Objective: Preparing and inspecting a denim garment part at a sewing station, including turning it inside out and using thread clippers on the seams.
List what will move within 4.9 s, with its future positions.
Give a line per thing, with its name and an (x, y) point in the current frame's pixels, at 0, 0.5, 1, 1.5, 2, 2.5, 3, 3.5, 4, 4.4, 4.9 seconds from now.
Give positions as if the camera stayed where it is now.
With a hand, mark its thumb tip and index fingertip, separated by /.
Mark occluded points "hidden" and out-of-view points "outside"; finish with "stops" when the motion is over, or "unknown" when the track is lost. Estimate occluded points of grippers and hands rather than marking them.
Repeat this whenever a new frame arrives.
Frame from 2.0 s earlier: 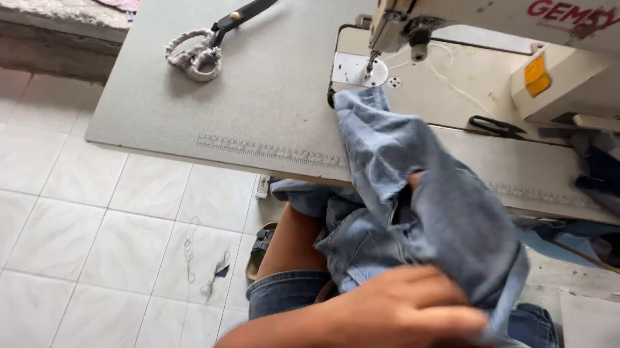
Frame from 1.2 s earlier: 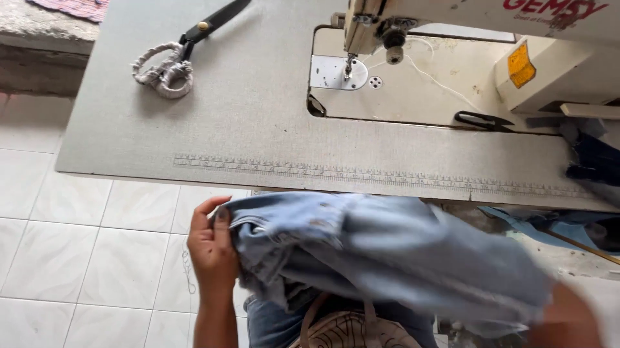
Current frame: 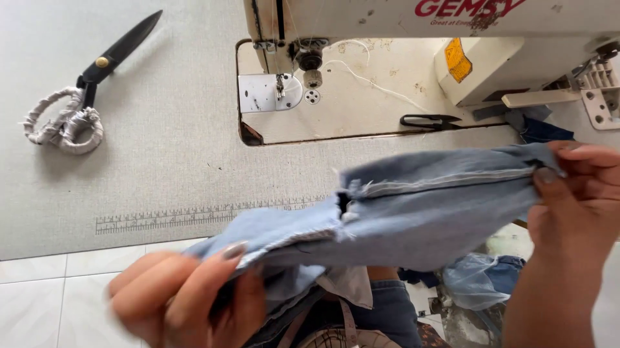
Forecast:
light blue denim garment: (349, 227) (332, 203) (336, 201) (336, 201) (333, 210) (321, 217) (317, 217) (317, 207) (316, 206) (317, 207) (314, 212)
small black thread clippers: (430, 122) (430, 122) (422, 110) (357, 251) (350, 272) (369, 252) (399, 220) (401, 216) (398, 217) (402, 216) (371, 216)
left hand: (252, 263)/(234, 255) (298, 223)/(291, 209) (290, 247)/(300, 241) (356, 245)/(372, 217) (407, 274)/(397, 262) (387, 275)/(403, 248) (402, 221)/(400, 191) (396, 221)/(397, 191) (394, 215)/(394, 191) (391, 214)/(396, 200) (391, 214)/(385, 184)
right hand: (550, 171)/(576, 153) (482, 163)/(482, 153) (427, 121)/(418, 106) (380, 283)/(360, 276) (477, 169)/(480, 158) (432, 206)/(438, 196) (418, 218)/(425, 221) (417, 220)/(425, 223) (410, 224)/(409, 234) (405, 224)/(410, 228) (413, 214)/(420, 224)

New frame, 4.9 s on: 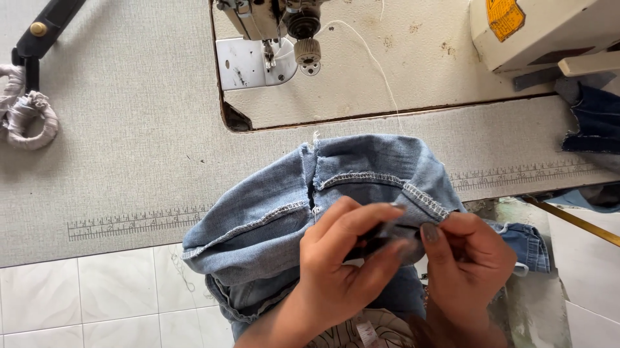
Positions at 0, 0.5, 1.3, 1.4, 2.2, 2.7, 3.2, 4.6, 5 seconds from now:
small black thread clippers: (376, 239) (379, 231) (415, 242) (417, 240) (413, 239) (387, 235) (411, 245) (422, 236) (406, 243)
left hand: (404, 250)/(396, 206) (390, 222)/(395, 210) (423, 253)/(418, 224) (421, 251)/(416, 222) (419, 242)/(410, 226) (393, 224)/(405, 215) (414, 249)/(417, 218) (411, 234)/(415, 228) (430, 242)/(427, 211)
right hand: (428, 225)/(435, 236) (422, 230)/(427, 236) (436, 224)/(438, 225) (435, 224)/(437, 225) (426, 232)/(431, 231) (421, 232)/(426, 236) (438, 223)/(442, 222) (430, 227)/(430, 229) (429, 234)/(434, 229)

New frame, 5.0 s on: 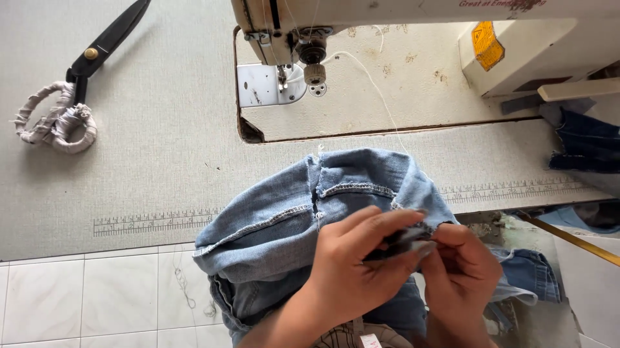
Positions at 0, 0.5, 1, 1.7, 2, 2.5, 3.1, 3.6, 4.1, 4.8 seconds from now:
light blue denim garment: (312, 228) (291, 231) (307, 228) (316, 225) (317, 224) (318, 223) (292, 228) (319, 224) stops
small black thread clippers: (399, 243) (353, 228) (362, 230) (405, 243) (406, 239) (392, 241) (342, 215) (413, 247) stops
left hand: (421, 243)/(417, 213) (389, 221)/(381, 208) (378, 219)/(384, 207) (410, 246)/(409, 220) (410, 238)/(411, 218) (421, 249)/(404, 218) (369, 201)/(367, 201) (420, 249)/(424, 225) (418, 246)/(419, 221) (425, 236)/(431, 216)
right hand: (425, 243)/(430, 239) (434, 239)/(435, 236) (434, 240)/(435, 239) (442, 232)/(442, 226) (443, 233)/(444, 230) (446, 232)/(444, 229) (445, 233)/(444, 225) (461, 230)/(459, 222) (454, 233)/(454, 227) (446, 240)/(453, 225)

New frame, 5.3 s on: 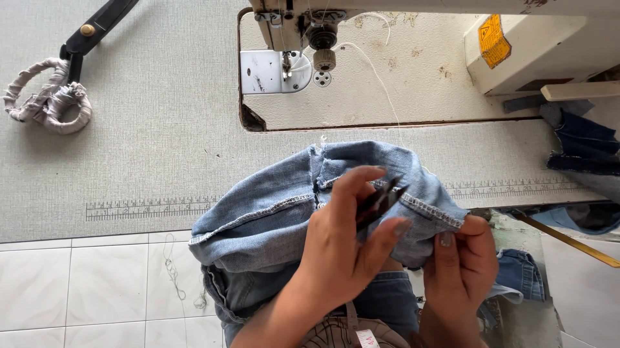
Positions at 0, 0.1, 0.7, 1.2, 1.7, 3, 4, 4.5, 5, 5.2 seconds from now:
light blue denim garment: (304, 220) (314, 219) (316, 218) (316, 218) (315, 218) (352, 219) (341, 210) stops
small black thread clippers: (376, 205) (386, 228) (408, 244) (408, 240) (417, 230) (316, 199) (310, 235) (316, 199) stops
left hand: (392, 215)/(382, 187) (402, 235)/(395, 195) (408, 249)/(414, 222) (409, 244)/(413, 221) (416, 240)/(412, 225) (346, 204)/(324, 172) (322, 226)/(323, 203) (334, 193)/(335, 196) stops
right hand: (445, 235)/(447, 221) (449, 234)/(453, 220) (450, 233)/(450, 225) (447, 236)/(452, 226) (438, 247)/(461, 221) (530, 222)/(541, 212) (365, 190)/(361, 191) (371, 192)/(370, 188) (378, 185)/(374, 186) (389, 182)/(384, 186)

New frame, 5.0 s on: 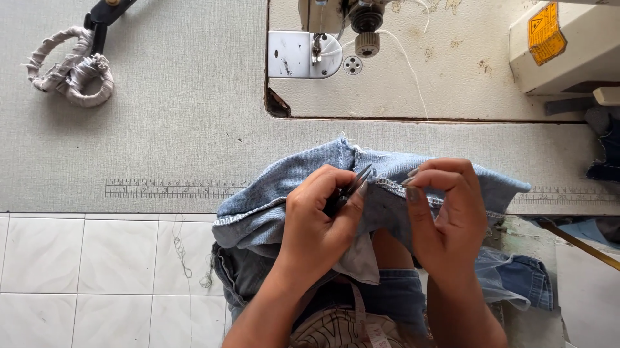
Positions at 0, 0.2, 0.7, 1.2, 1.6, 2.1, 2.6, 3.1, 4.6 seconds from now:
light blue denim garment: (368, 205) (370, 205) (362, 206) (366, 211) (359, 212) (377, 222) (372, 224) (381, 215) (365, 210)
small black thread clippers: (344, 192) (343, 191) (333, 185) (330, 184) (325, 184) (347, 201) (326, 206) (363, 221) (351, 187)
left hand: (360, 188)/(365, 188) (359, 187)/(363, 187) (342, 176)/(349, 178) (343, 172)/(347, 177) (339, 174)/(344, 177) (367, 199)/(368, 181) (356, 211)/(346, 181) (377, 229)/(370, 208) (360, 189)/(358, 175)
right hand: (409, 183)/(405, 184) (422, 181)/(416, 185) (601, 196)/(605, 202) outside (529, 237)/(528, 234) (453, 245)/(454, 237) (405, 205)/(401, 201) (403, 191)/(395, 190) (382, 185)/(378, 175)

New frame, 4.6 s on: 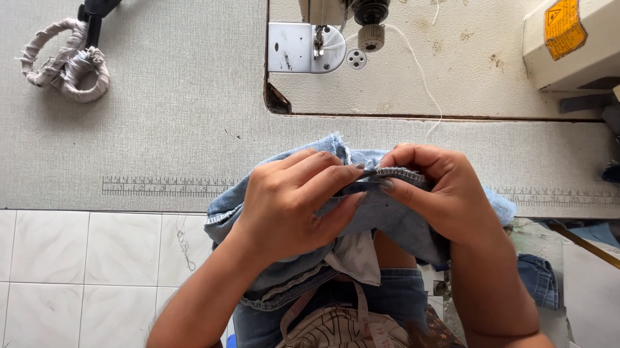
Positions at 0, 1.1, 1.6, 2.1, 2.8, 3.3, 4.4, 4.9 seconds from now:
small black thread clippers: (352, 188) (351, 174) (351, 174) (352, 176) (363, 172) (362, 174) (369, 174) (372, 171)
left hand: (360, 189)/(359, 175) (353, 175)/(350, 165) (354, 177)/(352, 165) (356, 178)/(354, 166) (366, 174)/(361, 167) (369, 174)/(352, 175) (371, 173)/(354, 172) (371, 167)/(349, 178)
right hand: (385, 184)/(381, 174) (373, 174)/(373, 167) (374, 174)/(373, 168) (371, 174)/(371, 170) (370, 176)/(369, 172) (369, 179)/(368, 174) (369, 177)/(368, 170) (369, 176)/(369, 168)

